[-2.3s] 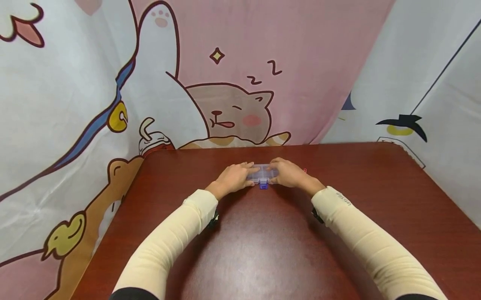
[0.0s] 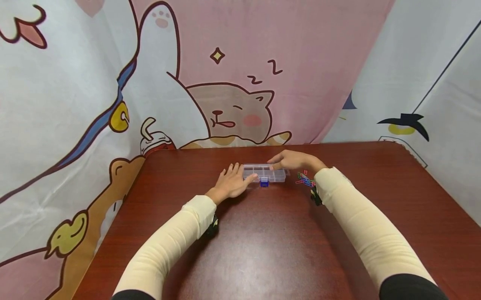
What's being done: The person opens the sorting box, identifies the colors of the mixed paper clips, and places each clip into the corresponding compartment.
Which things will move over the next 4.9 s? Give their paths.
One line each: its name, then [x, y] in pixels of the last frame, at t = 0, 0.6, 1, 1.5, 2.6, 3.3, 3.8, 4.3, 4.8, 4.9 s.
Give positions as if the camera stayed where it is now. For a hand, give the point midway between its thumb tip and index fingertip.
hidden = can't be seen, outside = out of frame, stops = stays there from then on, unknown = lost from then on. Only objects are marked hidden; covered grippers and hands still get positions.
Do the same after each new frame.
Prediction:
red paper clip: [306, 172] [306, 172] [306, 172] [306, 172] [306, 172] [305, 172] [304, 171] [295, 166] [282, 165] [280, 166]
right hand: [274, 166] [274, 155] [283, 151] [284, 154] [318, 166] [311, 171] [310, 170] [299, 165] [285, 163] [284, 163]

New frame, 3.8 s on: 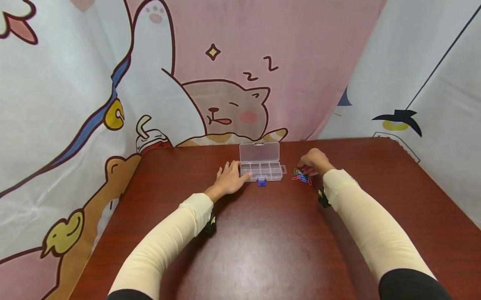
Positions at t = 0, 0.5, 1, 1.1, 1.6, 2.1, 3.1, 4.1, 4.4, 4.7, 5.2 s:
red paper clip: [300, 167] [292, 163] [278, 162] [276, 163] [275, 164] [276, 169] stops
red paper clip: hidden hidden hidden hidden hidden hidden hidden hidden [300, 172] [299, 171] [290, 165]
right hand: [306, 167] [295, 162] [282, 160] [280, 160] [278, 161] [280, 161] [306, 166] [307, 172] [307, 172] [306, 171] [296, 164]

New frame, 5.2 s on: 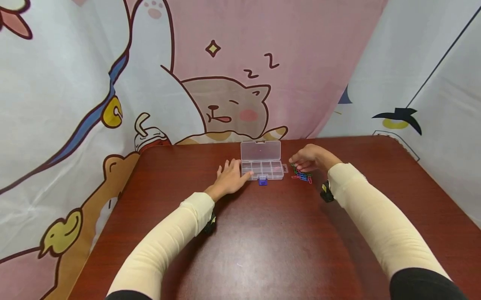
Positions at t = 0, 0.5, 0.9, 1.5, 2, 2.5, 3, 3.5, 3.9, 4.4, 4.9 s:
red paper clip: [291, 163] [278, 160] [283, 162] [283, 162] [276, 162] [274, 162] [274, 162] [274, 162] [275, 161] [282, 164] [279, 166]
right hand: [296, 163] [283, 159] [287, 159] [287, 161] [285, 165] [284, 163] [284, 161] [282, 165] [281, 162] [287, 165] [286, 167]

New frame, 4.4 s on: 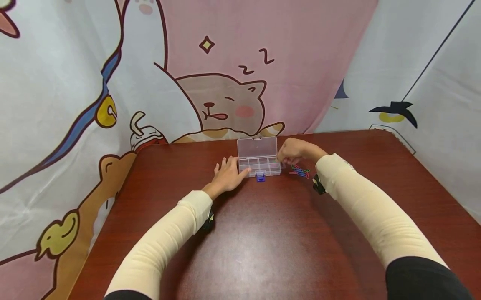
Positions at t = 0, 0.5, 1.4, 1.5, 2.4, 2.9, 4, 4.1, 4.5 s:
green paper clip: [293, 167] [293, 167] [293, 167] [293, 167] [292, 167] [291, 167] [276, 162] [276, 163] [275, 170]
right hand: [284, 162] [283, 164] [296, 154] [300, 157] [302, 164] [302, 163] [281, 160] stops

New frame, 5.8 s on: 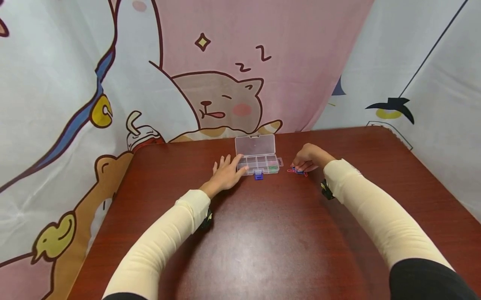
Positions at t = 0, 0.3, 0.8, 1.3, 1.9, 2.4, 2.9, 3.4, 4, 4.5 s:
red paper clip: [295, 166] [294, 166] [293, 164] [278, 156] [275, 155] [272, 162] stops
right hand: [299, 166] [300, 166] [299, 165] [284, 154] [279, 151] [284, 153] [295, 161] [296, 170] [297, 171] [292, 168]

